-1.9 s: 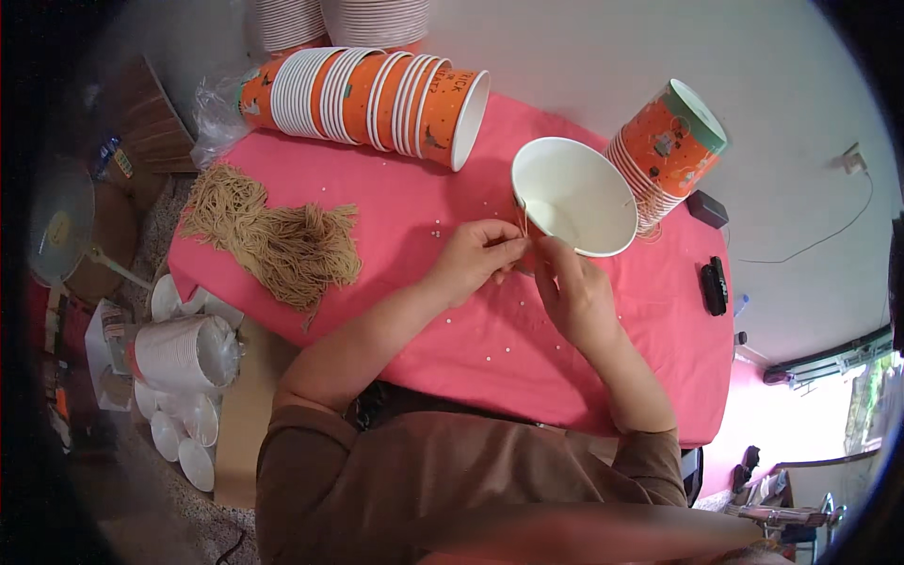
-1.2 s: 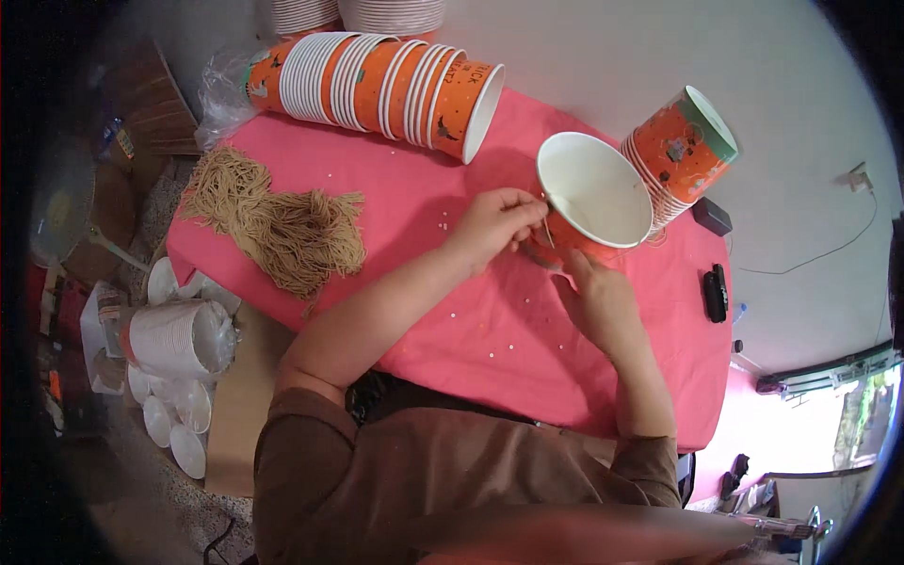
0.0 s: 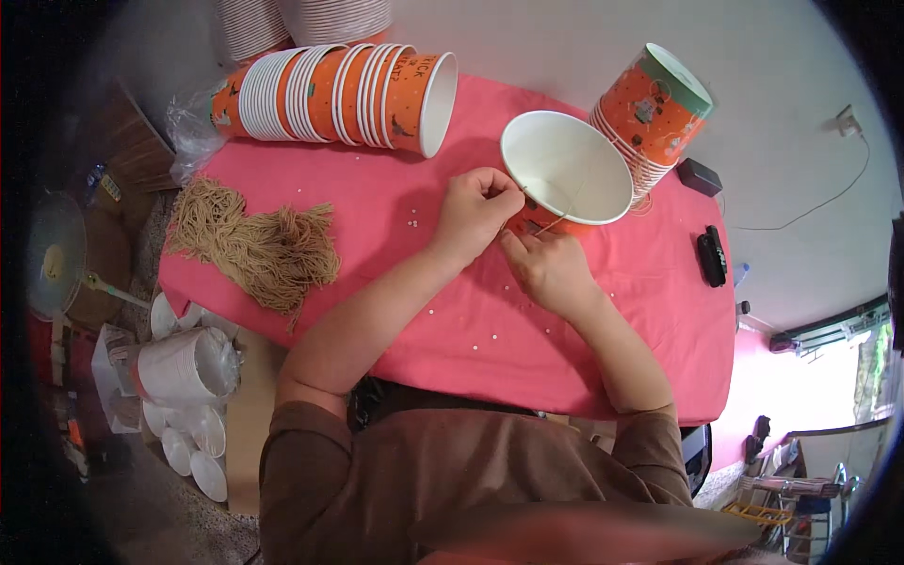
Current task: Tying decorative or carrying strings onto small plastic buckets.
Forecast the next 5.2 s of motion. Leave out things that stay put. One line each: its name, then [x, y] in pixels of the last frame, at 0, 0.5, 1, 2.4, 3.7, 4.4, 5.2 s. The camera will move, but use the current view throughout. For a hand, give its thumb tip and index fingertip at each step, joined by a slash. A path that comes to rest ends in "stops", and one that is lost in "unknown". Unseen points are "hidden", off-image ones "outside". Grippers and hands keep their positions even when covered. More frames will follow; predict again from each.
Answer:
orange printed bucket: [564, 178] [571, 176] [555, 205] [660, 98] [650, 104] stops
tan twine string: [542, 227] [556, 225] [560, 213] [664, 139] [655, 150] [639, 160] hidden
orange printed bucket: [424, 103] [424, 103] [424, 103] [424, 103] [424, 103] [424, 103] [489, 123]
left hand: [518, 196]/[516, 201] [504, 178]/[506, 169] [494, 198]/[496, 185] unknown
right hand: [519, 260]/[513, 242] [531, 253]/[527, 243] [596, 277]/[611, 235] [716, 74]/[719, 94] [703, 80]/[707, 105] [572, 193]/[583, 190] [516, 188]/[510, 180]

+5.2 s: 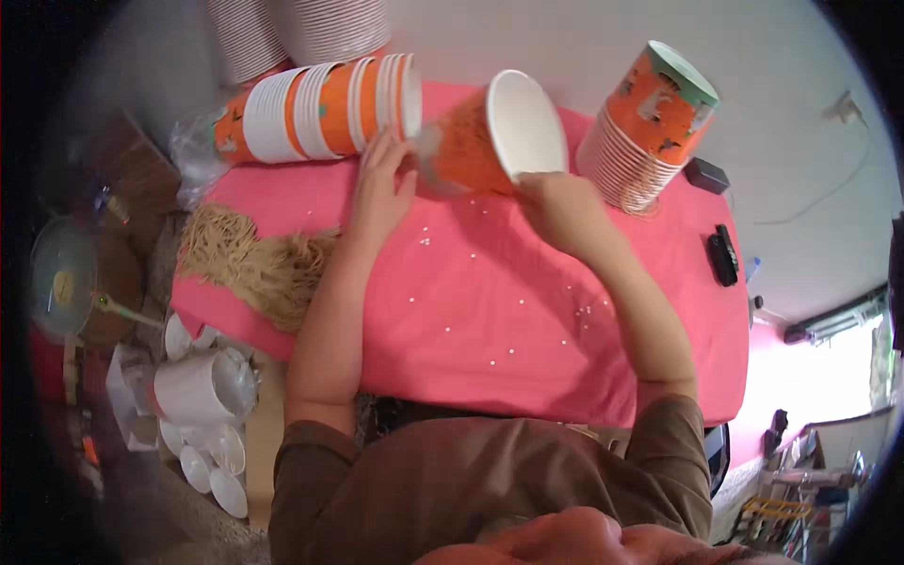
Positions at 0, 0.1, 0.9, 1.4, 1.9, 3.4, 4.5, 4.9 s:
orange printed bucket: [494, 138] [522, 161] [525, 202] [529, 199] [521, 193] [515, 181] [549, 192] [541, 191]
tan twine string: hidden hidden hidden [466, 271] [381, 251] [374, 258] [393, 270] [396, 263]
left hand: [405, 171]/[403, 133] [393, 159]/[393, 140] [341, 259]/[338, 252] [446, 262]/[439, 260] [478, 221]/[479, 217] [451, 223]/[449, 219] [488, 252]/[489, 236] [488, 245]/[492, 232]
right hand: [526, 202]/[519, 193] [558, 221]/[556, 217] [554, 261]/[554, 252] [553, 257]/[553, 238] [522, 235]/[507, 214] [564, 236]/[560, 227] [554, 238]/[545, 221] [538, 234]/[522, 212]

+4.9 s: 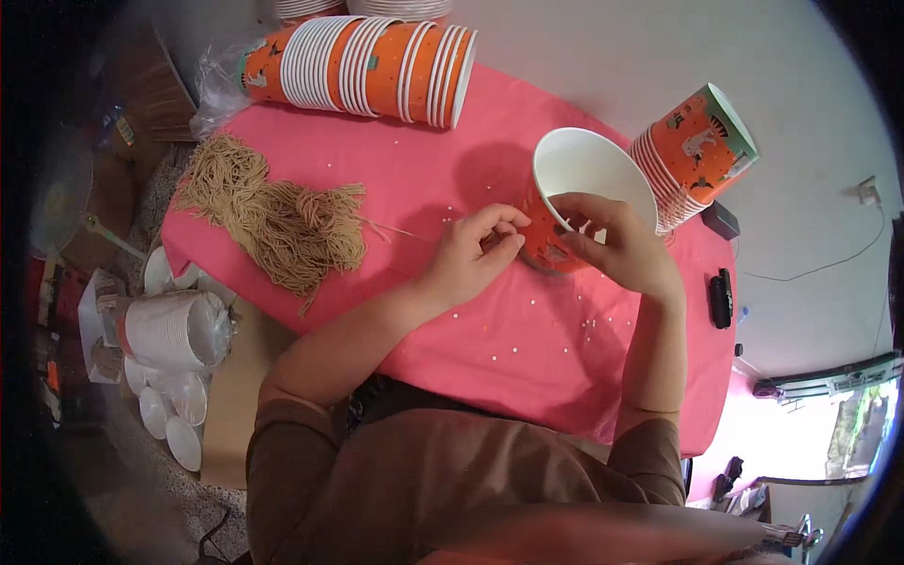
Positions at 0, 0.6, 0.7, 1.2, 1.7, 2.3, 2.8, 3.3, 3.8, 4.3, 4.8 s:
orange printed bucket: [588, 198] [562, 181] [556, 181] [561, 179] [561, 183] [546, 191] [548, 193] [553, 198] [563, 197] stops
tan twine string: [417, 236] [414, 230] [415, 232] [398, 235] [389, 231] [391, 240] [396, 241] [396, 239] [499, 224] [520, 278] [547, 256]
left hand: [516, 238]/[522, 226] [527, 250]/[527, 210] [534, 247]/[532, 229] [520, 243]/[515, 228] [494, 218]/[502, 220] [490, 197]/[473, 158] [496, 208]/[474, 166] [492, 203]/[484, 173] [463, 217]/[482, 201] [491, 276]/[504, 257] [525, 264]/[518, 264]
right hand: [572, 239]/[560, 214] [572, 238]/[573, 227] [558, 242]/[557, 230] [543, 243]/[538, 225] [552, 235]/[546, 219] [584, 144]/[586, 134] [576, 138]/[572, 129] [598, 144]/[613, 150] [606, 273]/[618, 264] [541, 288]/[544, 275] [583, 260]/[593, 258]

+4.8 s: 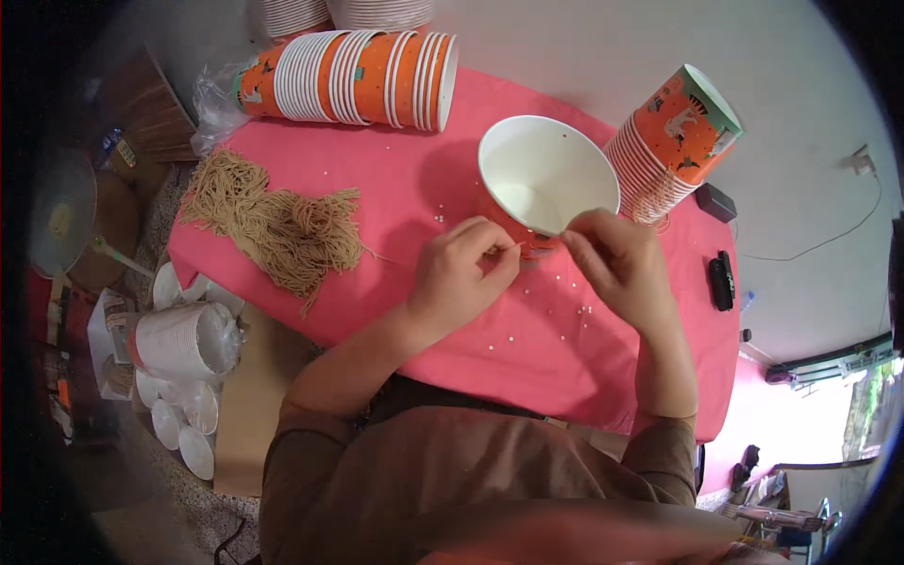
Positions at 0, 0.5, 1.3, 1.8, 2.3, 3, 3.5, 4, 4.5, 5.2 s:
tan twine string: [531, 242] [531, 234] [532, 210] [527, 238] [521, 234] [554, 205] [556, 229] [554, 236] [558, 242] [548, 269]
left hand: [512, 252]/[505, 252] [519, 242]/[509, 242] [510, 245]/[508, 230] [436, 290]/[450, 289] [472, 269]/[482, 259] [464, 177]/[482, 168] [546, 235]/[555, 238] [542, 239]/[544, 250] [531, 240]/[536, 237] [539, 249]/[542, 245]
right hand: [565, 241]/[576, 240] [575, 222]/[584, 220] [570, 193]/[568, 186] [736, 215]/[736, 213] [585, 239]/[586, 228] [624, 182]/[623, 181] [573, 200]/[570, 197] [576, 247]/[571, 227] [594, 254]/[595, 240] [560, 251]/[566, 245]

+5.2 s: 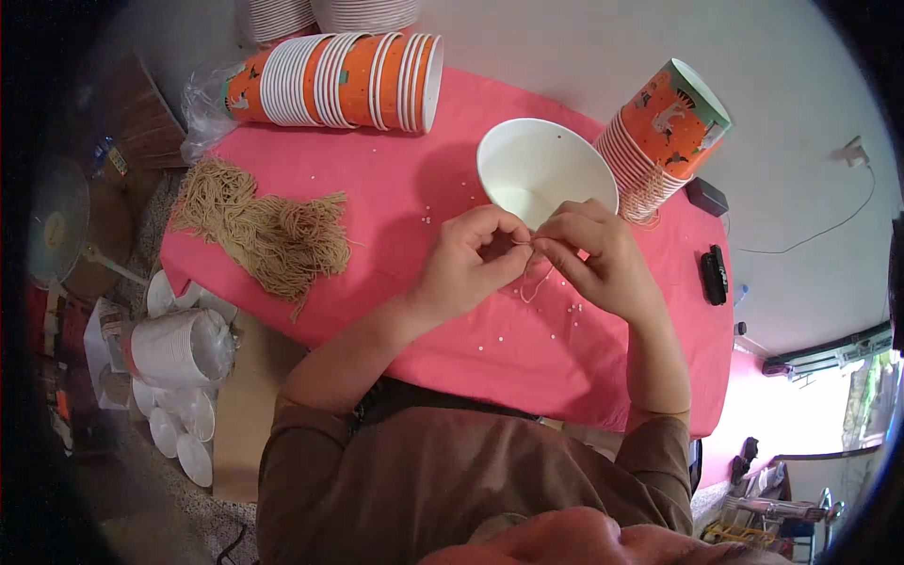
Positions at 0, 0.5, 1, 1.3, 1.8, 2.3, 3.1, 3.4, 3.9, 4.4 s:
tan twine string: [533, 268] [529, 259] [522, 250] [529, 250] [538, 258] [541, 264] [527, 263] [528, 271] [494, 304] [492, 293]
left hand: [524, 249]/[526, 245] [513, 241]/[516, 234] [507, 236]/[516, 238] [508, 239]/[516, 239] [522, 250]/[530, 246] [521, 259]/[524, 257] [515, 275]/[521, 286] [520, 276]/[521, 280] [527, 236]/[525, 240] [526, 224]/[525, 233]
right hand: [545, 251]/[551, 244] [540, 244]/[547, 236] [525, 260]/[534, 244] [538, 250]/[541, 239] [557, 266]/[561, 258] [564, 275]/[569, 265] [538, 291]/[538, 280] [528, 303]/[533, 301] [487, 359]/[490, 352] [479, 344]/[489, 337]

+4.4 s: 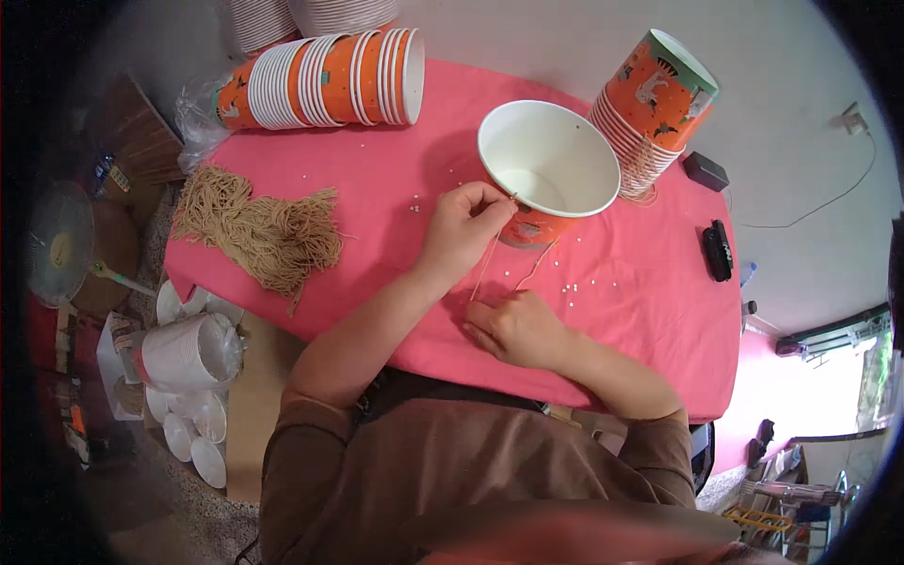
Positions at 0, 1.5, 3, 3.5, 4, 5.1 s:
orange printed bucket: [545, 171] [517, 152] [487, 149] [486, 149] [487, 153] [517, 146]
tan twine string: [482, 275] [554, 277] [545, 107] [459, 130] [464, 146] [482, 148]
left hand: [511, 204]/[511, 213] [445, 184]/[448, 165] [527, 222]/[528, 218] [497, 212]/[498, 215] [487, 203]/[487, 183] [470, 231]/[483, 214]
right hand: [473, 328]/[483, 321] [567, 259]/[564, 263] [615, 133]/[588, 142] [542, 174]/[535, 148] [544, 187]/[539, 183] [530, 218]/[534, 211]

